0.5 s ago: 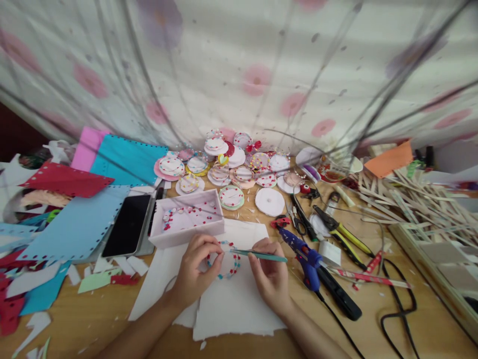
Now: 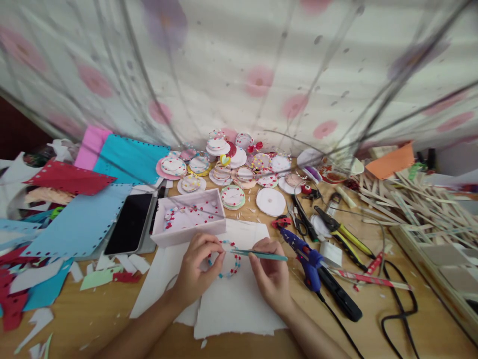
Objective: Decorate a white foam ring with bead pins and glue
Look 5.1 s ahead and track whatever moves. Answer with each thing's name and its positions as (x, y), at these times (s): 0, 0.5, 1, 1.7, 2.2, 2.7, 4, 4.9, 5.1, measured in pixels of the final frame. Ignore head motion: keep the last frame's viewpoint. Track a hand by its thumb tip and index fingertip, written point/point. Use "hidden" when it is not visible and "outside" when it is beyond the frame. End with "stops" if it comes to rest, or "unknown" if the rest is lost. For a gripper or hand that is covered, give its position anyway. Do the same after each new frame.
teal tweezers: (261, 255) (261, 253) (260, 250) (286, 260) (253, 287) (249, 287) hidden (244, 286) (244, 286)
white foam ring with red and blue beads: (224, 260) (224, 260) (224, 260) (222, 259) (222, 265) (224, 268) (225, 270) stops
left hand: (220, 252)/(224, 256) (220, 253)/(224, 256) (219, 252)/(222, 257) (224, 283)/(226, 235) (220, 278)/(233, 244) (227, 298)/(232, 248) (233, 300)/(231, 256) (234, 300)/(228, 260) (234, 299)/(228, 259)
right hand: (253, 254)/(258, 257) (255, 252)/(259, 255) (255, 250)/(258, 253) (282, 255)/(275, 264) (232, 284)/(221, 282) (238, 280)/(233, 283) (243, 264)/(243, 269) (239, 267)/(236, 279) (238, 269)/(235, 279)

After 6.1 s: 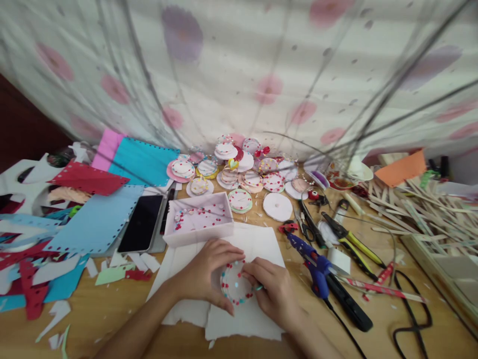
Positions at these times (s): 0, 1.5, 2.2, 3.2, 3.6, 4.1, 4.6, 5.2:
teal tweezers: (259, 288) (251, 283) (252, 280) (280, 286) (332, 275) (251, 217) (233, 208) (235, 209)
left hand: (236, 323)/(247, 260) (240, 304)/(245, 260) (242, 308)/(247, 260) (245, 313)/(249, 259) (226, 274)/(229, 238) (212, 263)/(213, 236) stops
right hand: (250, 273)/(241, 275) (247, 271)/(240, 274) (246, 266)/(241, 271) (262, 267)/(255, 253) (348, 246)/(311, 257) (237, 219)/(241, 217) (225, 214)/(224, 213) (228, 215)/(226, 216)

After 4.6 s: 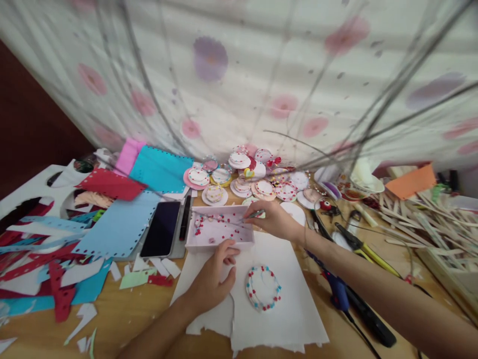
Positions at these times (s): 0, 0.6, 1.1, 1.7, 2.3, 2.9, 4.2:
teal tweezers: (254, 215) (255, 217) (250, 222) (290, 229) (303, 269) (291, 276) (306, 275)
white foam ring with red and blue beads: (263, 287) (263, 287) (263, 287) (263, 287) (263, 287) (263, 287) (260, 277)
left hand: (232, 269)/(236, 244) (231, 270)/(234, 243) (232, 270)/(236, 244) (231, 267)/(233, 239) (255, 257)/(259, 257) (252, 259)/(255, 262) (261, 295)/(259, 247)
right hand: (246, 221)/(245, 220) (248, 222)/(247, 223) (245, 227)/(243, 229) (270, 228)/(271, 230) (293, 265)/(292, 264) (281, 272)/(279, 272) (295, 273)/(297, 272)

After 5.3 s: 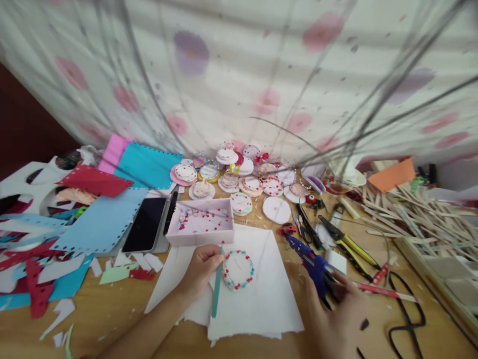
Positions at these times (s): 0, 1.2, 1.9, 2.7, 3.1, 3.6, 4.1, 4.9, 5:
teal tweezers: (217, 283) (219, 286) (220, 291) (221, 292) (221, 294) (220, 294) (220, 293) (224, 290) (224, 290)
blue hot glue gun: (314, 264) (324, 229) (275, 245) (271, 247) (271, 247) (270, 247) (286, 238) (314, 263) (314, 263)
left hand: (223, 257)/(219, 271) (225, 261)/(219, 273) (227, 267)/(216, 276) (228, 269)/(217, 278) (228, 270)/(217, 278) (228, 269)/(216, 277) stops
right hand: (308, 277)/(328, 272) (313, 242)/(328, 245) (272, 255)/(276, 249) (272, 257)/(274, 248) (272, 258)/(274, 247) (273, 258)/(275, 248) (282, 247)/(289, 241) (316, 273)/(337, 274) (311, 282)/(324, 285)

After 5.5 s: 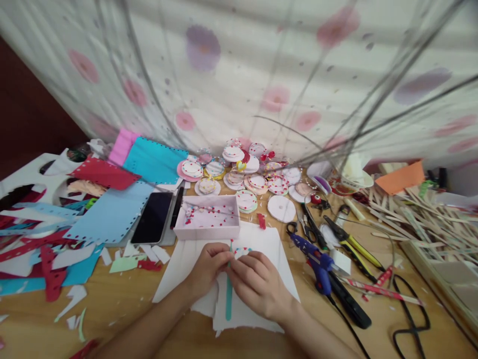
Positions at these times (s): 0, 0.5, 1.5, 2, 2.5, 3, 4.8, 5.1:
teal tweezers: (229, 285) (285, 249) (272, 250) (270, 252) (271, 252) (273, 251) (293, 251) (274, 226)
left hand: (235, 254)/(224, 268) (244, 273)/(245, 250) (254, 283)/(250, 245) stops
right hand: (236, 275)/(227, 278) (280, 248)/(281, 252) (265, 251)/(267, 252) (264, 252)/(266, 253) (265, 252)/(267, 254) (267, 249)/(270, 252) (281, 251)/(287, 249) (260, 222)/(266, 224)

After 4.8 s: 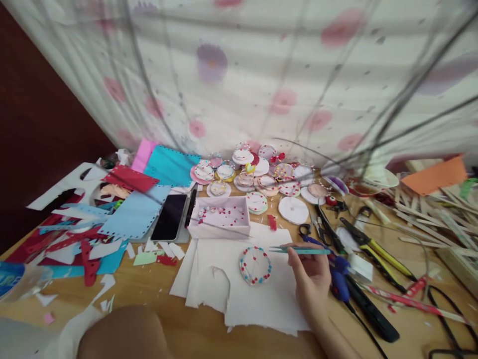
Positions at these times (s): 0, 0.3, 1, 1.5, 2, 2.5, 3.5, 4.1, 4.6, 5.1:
teal tweezers: (302, 250) (282, 224) (245, 205) (295, 247) (291, 253) (282, 257) (281, 259) (285, 261) (243, 266) (232, 263)
right hand: (290, 250)/(296, 248) (268, 220)/(274, 222) (237, 208)/(240, 209) (285, 245)/(295, 249) (282, 251)/(290, 256) (272, 255)/(281, 261) (272, 258)/(281, 262) (277, 259)/(281, 263) (247, 267)/(240, 266) unknown

